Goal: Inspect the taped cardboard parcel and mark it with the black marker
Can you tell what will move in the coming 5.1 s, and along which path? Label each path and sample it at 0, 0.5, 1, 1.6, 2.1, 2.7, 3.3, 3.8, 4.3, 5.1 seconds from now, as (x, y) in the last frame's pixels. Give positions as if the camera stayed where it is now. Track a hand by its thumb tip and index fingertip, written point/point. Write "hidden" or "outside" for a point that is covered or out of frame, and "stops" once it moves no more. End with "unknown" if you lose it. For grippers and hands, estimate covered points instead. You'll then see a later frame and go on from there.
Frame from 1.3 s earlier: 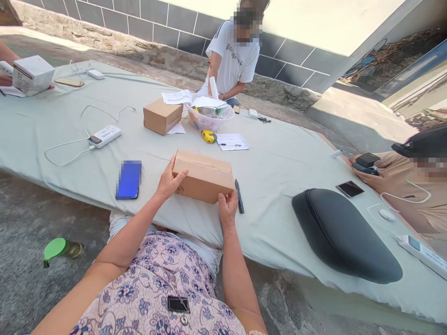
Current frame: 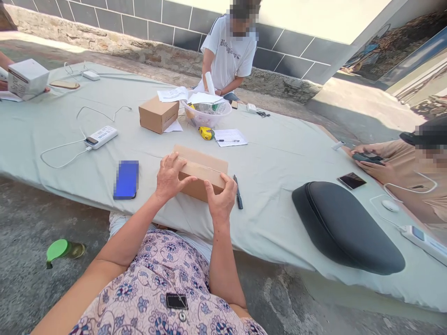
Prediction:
taped brown cardboard parcel: (200, 172) (198, 172) (197, 172) (194, 167) (188, 165) (191, 165) (206, 165) (204, 162) (205, 166) (206, 161)
left hand: (196, 177)/(185, 164) (193, 175)/(185, 162) (192, 174)/(185, 162) (185, 168)/(178, 158) (177, 166)/(171, 155) (173, 163)/(172, 157) (182, 166)/(179, 161) (182, 168)/(176, 169) (190, 174)/(182, 153) (191, 171)/(182, 153)
right hand: (205, 179)/(220, 174) (211, 181)/(221, 174) (224, 187)/(223, 175) (213, 186)/(211, 179) (212, 187)/(212, 181) (218, 187)/(221, 180) (216, 188)/(221, 181) (213, 187)/(214, 183) stops

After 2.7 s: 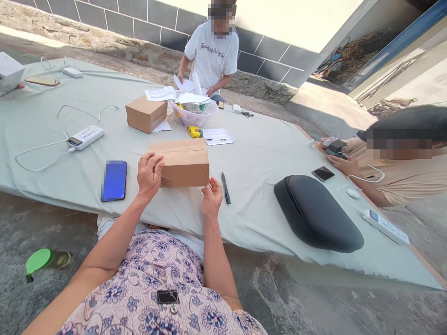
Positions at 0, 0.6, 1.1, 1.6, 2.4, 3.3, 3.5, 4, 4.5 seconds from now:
taped brown cardboard parcel: (180, 163) (195, 163) (193, 162) (192, 165) stops
left hand: (162, 162)/(161, 157) (171, 165)/(168, 161) (172, 167)/(166, 168) (179, 172)/(171, 152) (180, 169)/(171, 152) (177, 169)/(169, 153) (177, 168)/(169, 152) (178, 169)/(169, 153) (178, 172)/(170, 154)

